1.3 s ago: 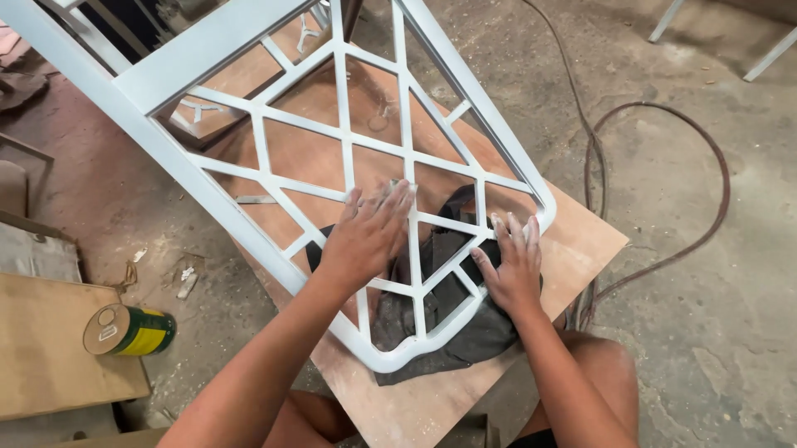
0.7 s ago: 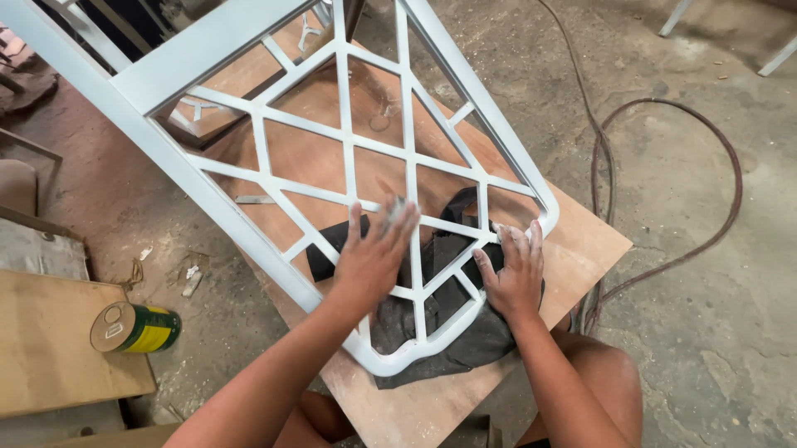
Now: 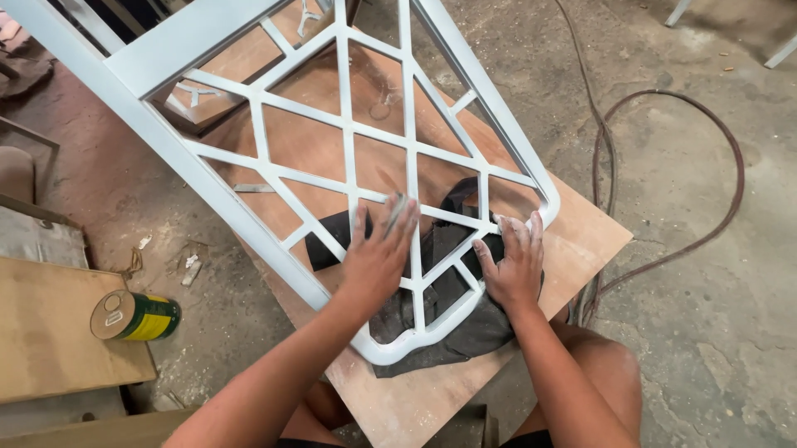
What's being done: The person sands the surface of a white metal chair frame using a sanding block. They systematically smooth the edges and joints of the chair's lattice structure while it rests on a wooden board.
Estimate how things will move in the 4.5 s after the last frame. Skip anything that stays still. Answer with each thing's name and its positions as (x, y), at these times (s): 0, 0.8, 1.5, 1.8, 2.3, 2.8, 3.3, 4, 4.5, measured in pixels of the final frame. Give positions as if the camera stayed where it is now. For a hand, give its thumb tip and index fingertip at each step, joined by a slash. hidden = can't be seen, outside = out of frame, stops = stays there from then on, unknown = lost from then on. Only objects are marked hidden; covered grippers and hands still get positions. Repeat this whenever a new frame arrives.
small grey sanding pad: (400, 204) (397, 208) (344, 187) (348, 201) (348, 210) (338, 179) (329, 147) (345, 201) (335, 167)
left hand: (398, 251)/(419, 214) (418, 258)/(419, 215) (390, 239)/(360, 189) (398, 253)/(365, 201) (398, 258)/(364, 209) (390, 228)/(357, 178) (379, 199)/(349, 148) (387, 252)/(363, 205) (389, 215)/(357, 164)

